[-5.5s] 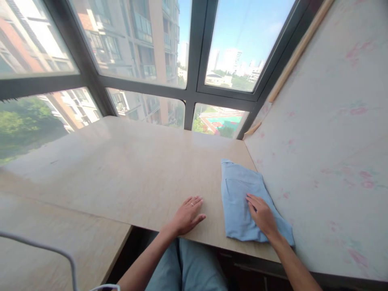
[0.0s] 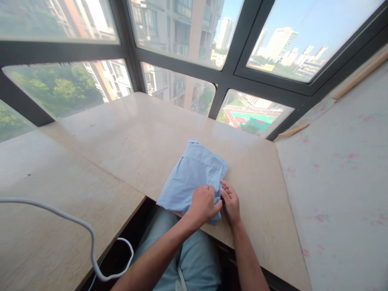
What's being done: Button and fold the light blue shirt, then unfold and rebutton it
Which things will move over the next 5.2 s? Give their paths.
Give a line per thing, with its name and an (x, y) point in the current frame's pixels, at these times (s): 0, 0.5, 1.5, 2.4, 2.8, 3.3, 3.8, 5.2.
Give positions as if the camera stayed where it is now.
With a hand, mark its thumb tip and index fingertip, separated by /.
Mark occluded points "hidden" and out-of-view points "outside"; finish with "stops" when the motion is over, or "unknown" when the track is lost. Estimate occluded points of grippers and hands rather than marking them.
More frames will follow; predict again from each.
light blue shirt: (194, 179) (194, 180) (204, 182) (183, 179) (193, 176) (206, 175) (198, 187) (201, 184)
left hand: (220, 199)/(214, 192) (222, 191)/(212, 184) (187, 156)/(182, 162) (194, 179)/(183, 157) (185, 158)/(189, 153) (165, 181)/(166, 181) (154, 225)/(161, 227) (194, 199)/(191, 187)
right hand: (221, 188)/(221, 182) (220, 194)/(219, 181) (224, 188)/(220, 182) (214, 184)/(219, 176) (235, 175)/(236, 179) (267, 199)/(266, 197) (241, 181)/(237, 177) (219, 131)/(216, 129)

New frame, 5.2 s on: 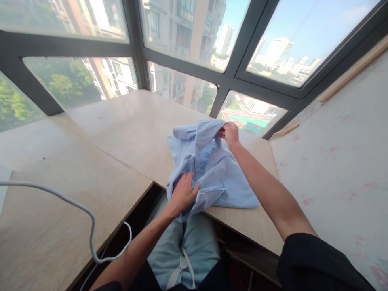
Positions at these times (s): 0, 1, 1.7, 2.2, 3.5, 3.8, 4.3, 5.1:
light blue shirt: (205, 168) (196, 157) (192, 158) stops
left hand: (197, 184)/(194, 175) (169, 148)/(169, 141) (182, 171)/(178, 160) (175, 182)/(176, 176) (194, 182)/(191, 175) (196, 180)/(196, 174) (195, 178)/(201, 176) (199, 177)/(197, 180)
right hand: (221, 125)/(218, 124) (212, 156)/(212, 156) (189, 195)/(186, 195) (199, 179)/(191, 169) (196, 176)/(193, 175) (200, 175)/(199, 178) stops

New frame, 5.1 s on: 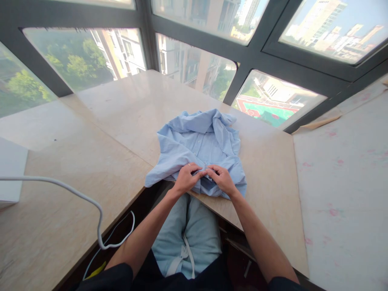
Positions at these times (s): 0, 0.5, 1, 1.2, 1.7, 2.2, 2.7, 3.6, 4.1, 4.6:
left hand: (206, 171)/(204, 174) (204, 170)/(203, 175) (203, 170)/(202, 174) (203, 170)/(202, 174) (202, 170)/(202, 173) (200, 171)/(203, 174) (201, 170)/(203, 172) (183, 176)/(176, 185) (198, 174)/(197, 167) (194, 174)/(195, 170)
right hand: (207, 170)/(205, 173) (205, 168)/(202, 171) (204, 167)/(201, 167) (205, 169)/(196, 166) (203, 172)/(197, 166) (203, 172)/(198, 166) (204, 172)/(200, 168) (219, 175)/(217, 172) (202, 171)/(199, 166) (202, 170)/(201, 171)

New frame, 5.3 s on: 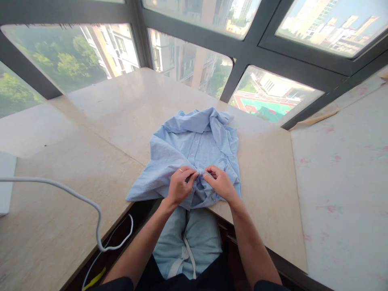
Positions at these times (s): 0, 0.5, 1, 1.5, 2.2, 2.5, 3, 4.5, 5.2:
light blue shirt: (193, 158) (194, 159) (195, 159) (194, 159) (195, 160) (195, 159) (194, 160) (198, 165) (201, 165)
right hand: (203, 174)/(202, 173) (206, 178)/(205, 173) (203, 177)/(202, 171) (203, 176)/(195, 175) (197, 180)/(195, 173) (198, 178)/(195, 175) (196, 178)/(194, 176) (219, 189)/(213, 180) (204, 175)/(202, 169)

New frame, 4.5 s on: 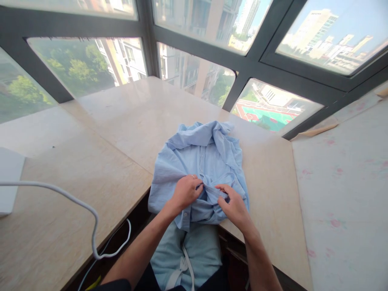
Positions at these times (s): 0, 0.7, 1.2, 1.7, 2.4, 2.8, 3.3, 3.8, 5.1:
left hand: (202, 186)/(203, 189) (204, 181)/(203, 182) (205, 181)/(203, 182) (203, 179)/(203, 181) (202, 180)/(203, 183) (202, 178)/(205, 181) (202, 178)/(205, 181) (201, 178)/(203, 182) (201, 177)/(198, 170)
right hand: (221, 197)/(215, 188) (206, 182)/(204, 176) (207, 180)/(202, 178) (207, 181)/(204, 182) (205, 180)/(204, 181) (206, 178)/(205, 179) (205, 178)/(205, 177) (205, 179)/(206, 178) (215, 180)/(215, 178)

